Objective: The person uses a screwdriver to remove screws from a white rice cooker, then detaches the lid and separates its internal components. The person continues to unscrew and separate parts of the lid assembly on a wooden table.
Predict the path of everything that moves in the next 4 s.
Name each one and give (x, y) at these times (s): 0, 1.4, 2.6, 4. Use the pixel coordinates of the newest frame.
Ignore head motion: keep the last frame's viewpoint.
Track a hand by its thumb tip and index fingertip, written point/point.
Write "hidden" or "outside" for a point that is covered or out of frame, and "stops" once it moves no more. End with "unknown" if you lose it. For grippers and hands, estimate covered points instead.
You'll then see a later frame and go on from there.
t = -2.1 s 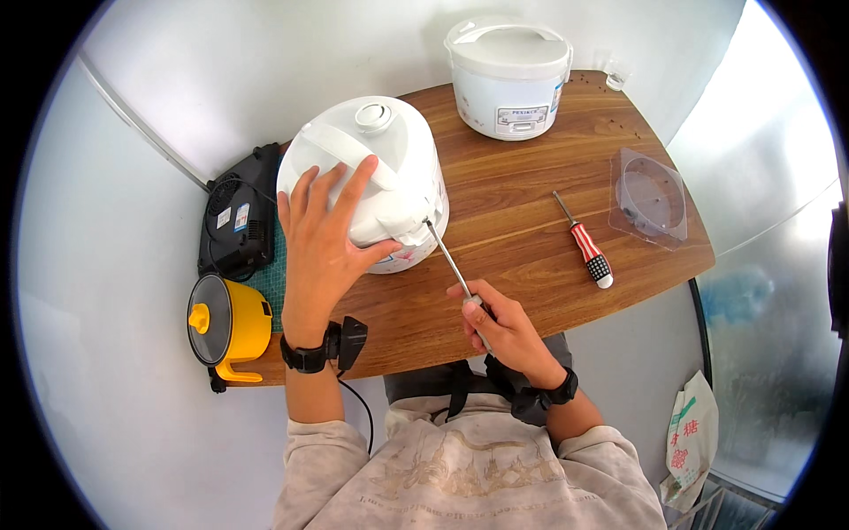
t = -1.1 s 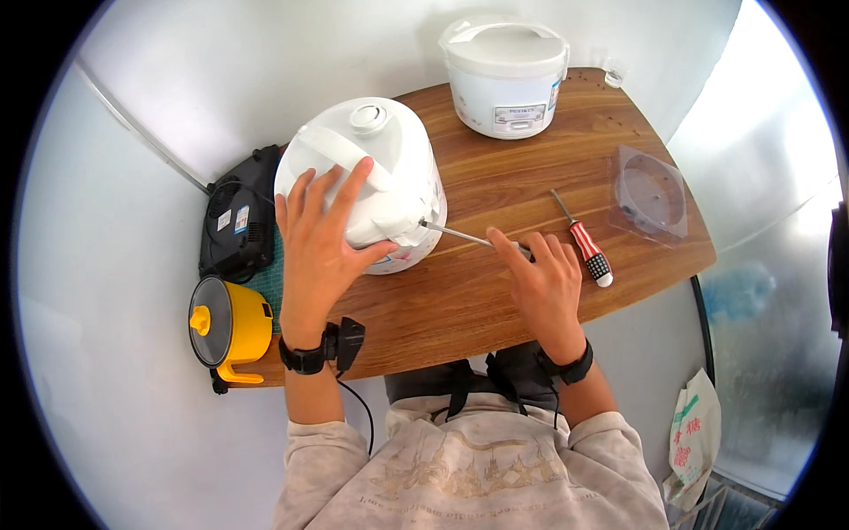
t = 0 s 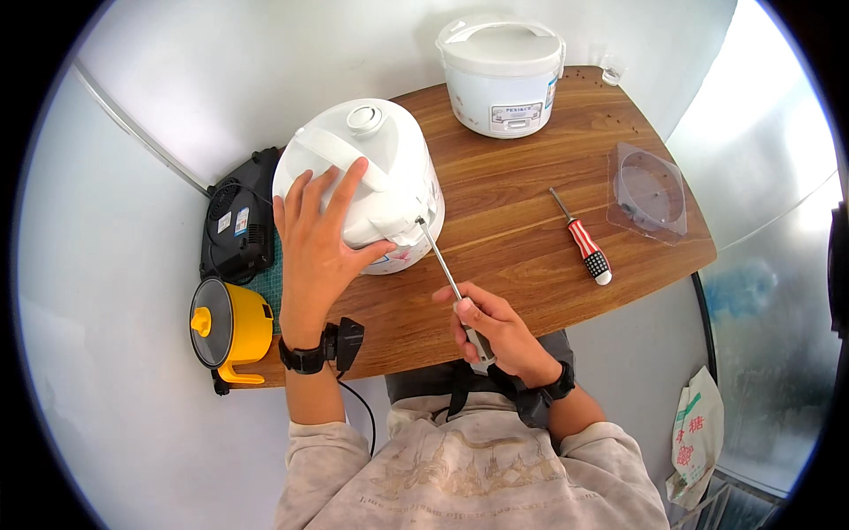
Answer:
gray-handled flathead screwdriver: (459, 298) (458, 298) (482, 247) (467, 278)
right hand: (458, 298)/(435, 299) (465, 290)/(436, 301) (497, 267)/(486, 237) (460, 293)/(456, 268)

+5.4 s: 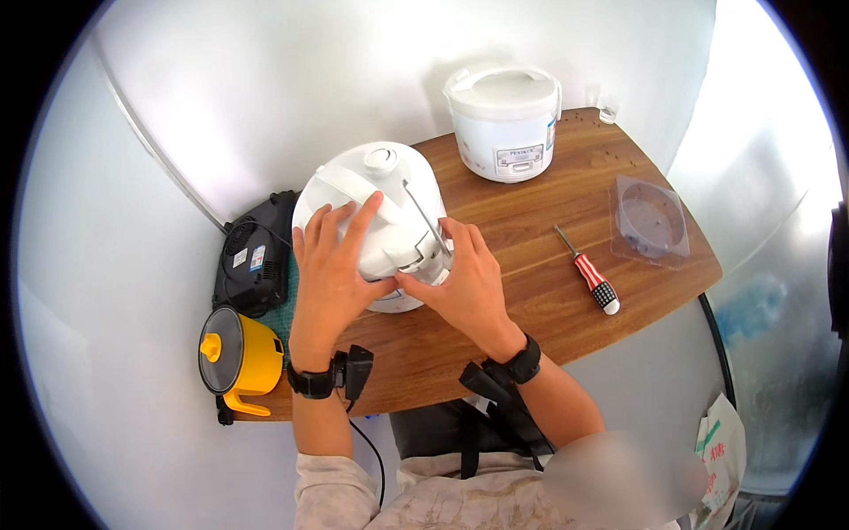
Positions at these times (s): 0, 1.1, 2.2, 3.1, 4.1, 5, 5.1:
gray-handled flathead screwdriver: (443, 245) (499, 283) (472, 317) (502, 299) (546, 260) (533, 281) (527, 287)
small white plastic hinge cover: (427, 268) (490, 296) (474, 330) (474, 314) (527, 274) (535, 249) (535, 249)
left hand: (392, 282)/(380, 198) (392, 282)/(373, 213) (455, 315)/(465, 312) (450, 305)/(460, 302) (398, 315)/(410, 311) (347, 191)/(365, 165) (343, 188)/(362, 168)
right hand: (404, 277)/(444, 222) (469, 319)/(501, 262) (461, 349)/(477, 299) (493, 310)/(495, 301) (545, 270)/(549, 263) (526, 289)/(529, 272) (520, 297)/(524, 280)

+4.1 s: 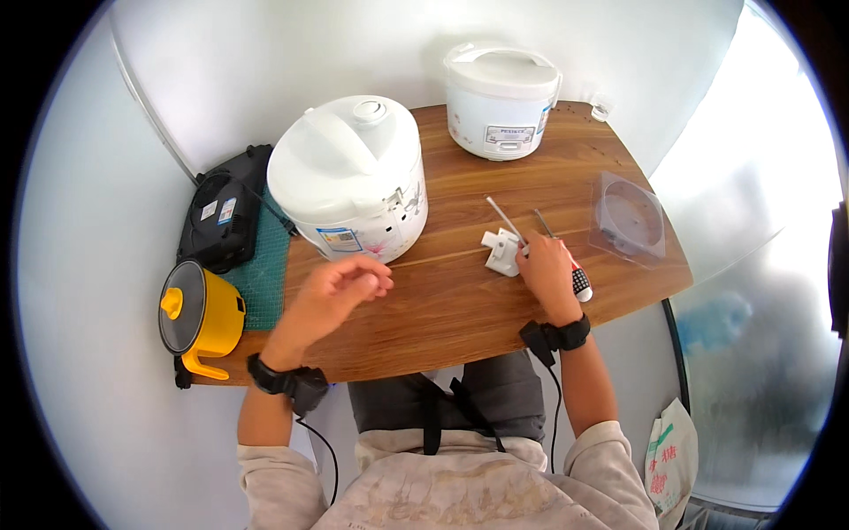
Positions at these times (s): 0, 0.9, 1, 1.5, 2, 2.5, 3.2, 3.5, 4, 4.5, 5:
round white rice cooker lid: (344, 155) (347, 154) (344, 154) (345, 150) (344, 151) (341, 132) (358, 107) (355, 107) (371, 165) (382, 367) (399, 366)
gray-handled flathead screwdriver: (521, 241) (507, 259) (501, 265) (501, 272) (503, 272) (503, 269) (502, 270) (516, 244) (523, 196) (505, 329) (496, 323)
small white plastic hinge cover: (503, 252) (513, 227) stops
left hand: (371, 278)/(384, 275) (332, 145)/(355, 121) (329, 142)/(351, 124) (321, 135)/(340, 114) (306, 126)/(317, 111) (291, 106)/(313, 76) (324, 79)/(358, 47) (389, 97)/(429, 76) (406, 144)/(435, 123) (344, 347)/(340, 323) (358, 388)/(376, 357)
right hand: (520, 251)/(524, 244) (500, 266)/(504, 250) (493, 274)/(498, 257) (492, 280)/(500, 262) (494, 278)/(500, 262) (493, 275)/(500, 263) (493, 273)/(501, 263) (501, 254)/(504, 237) (462, 211)/(468, 164) (474, 342)/(466, 303) (466, 333)/(464, 306)

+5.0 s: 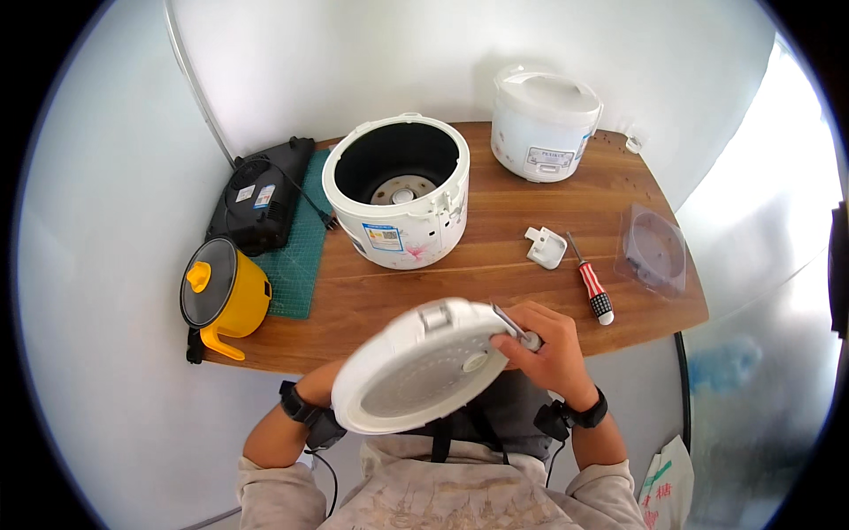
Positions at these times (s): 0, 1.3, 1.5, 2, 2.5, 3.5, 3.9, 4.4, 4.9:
white floral rice cooker body: (397, 193) (397, 193) (397, 193) (397, 193) (398, 188) (417, 143) stops
round white rice cooker lid: (424, 367) (468, 330) (467, 329) (468, 327) (467, 328) (473, 331) (474, 333) (469, 321) (456, 297)
gray-handled flathead screwdriver: (524, 335) (552, 313) (550, 312) (549, 310) (550, 314) (552, 310) (556, 311) (547, 308) (567, 350)
left hand: (379, 384)/(400, 357) (406, 286)/(429, 295) (402, 284)/(430, 292) (403, 281)/(433, 288) (381, 237)/(413, 267) (401, 193)/(412, 207) (464, 273)/(473, 254) (453, 266)/(466, 243) (431, 248)/(442, 226)
right hand: (495, 342)/(496, 315) (527, 313)/(529, 324) (527, 311)/(530, 323) (529, 310)/(528, 319) (530, 311)/(527, 314) (532, 307)/(530, 306) (534, 310)/(533, 309) (542, 308)/(541, 307) (571, 371)/(565, 336)

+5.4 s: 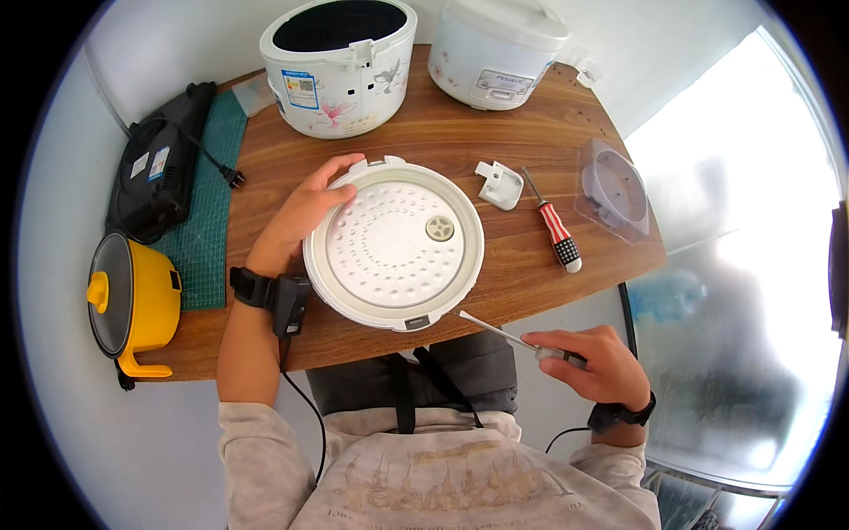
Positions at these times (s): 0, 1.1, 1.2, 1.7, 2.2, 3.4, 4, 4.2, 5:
round white rice cooker lid: (394, 244) (393, 252) (393, 251) (387, 250) (393, 251) (394, 252) (404, 250) (410, 260) (414, 258)
gray-handled flathead screwdriver: (535, 348) (567, 302) (555, 310) (550, 312) (552, 311) (530, 298) (530, 302) (549, 295) (542, 273)
left hand: (356, 189)/(366, 161) (361, 195)/(371, 164) (361, 195)/(371, 164) (359, 193)/(367, 163) (363, 195)/(371, 162) (352, 165)/(373, 162) (359, 170)/(374, 156) (369, 176)/(386, 165) (372, 179)/(387, 167)
right hand: (543, 366)/(530, 338) (570, 322)/(565, 295) (562, 325)/(556, 299) (556, 328)/(551, 301) (557, 327)/(548, 303) (534, 308)/(523, 290) (533, 323)/(530, 295) (553, 316)/(546, 282) (549, 289)/(542, 263)

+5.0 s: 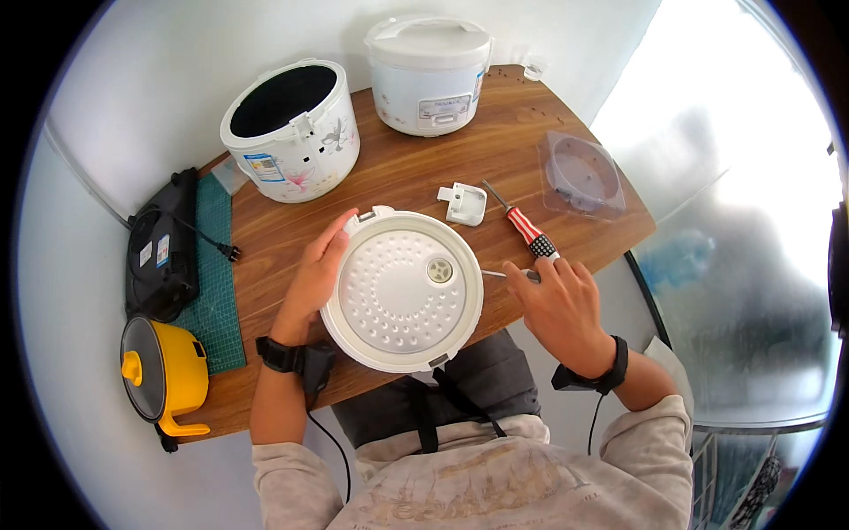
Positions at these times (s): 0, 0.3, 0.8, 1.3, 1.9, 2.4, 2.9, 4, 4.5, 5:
round white rice cooker lid: (401, 290) (398, 291) (393, 289) (381, 290) (381, 299) (373, 301) (373, 304) (343, 290) (345, 300) (325, 301)
gray-handled flathead screwdriver: (519, 276) (518, 285) (509, 305) (510, 345) (491, 269) (530, 252) (531, 261) (498, 266) (493, 280) (481, 297)
left hand: (346, 230)/(358, 215) (339, 221)/(357, 211) (429, 332)/(410, 288) (436, 338)/(429, 305) (407, 355)/(407, 332) (387, 364)/(388, 346) (388, 369)/(385, 350) (372, 359)/(362, 351) (286, 287)/(280, 268) (292, 263)/(289, 264)
right hand: (530, 289)/(516, 266) (526, 298)/(519, 284) (527, 319)/(510, 292) (498, 364)/(503, 337) (512, 198)/(507, 221) (564, 202)/(559, 215) (559, 237)/(562, 225) (509, 272)/(493, 259) (510, 294)/(494, 280) (495, 312)/(483, 298)

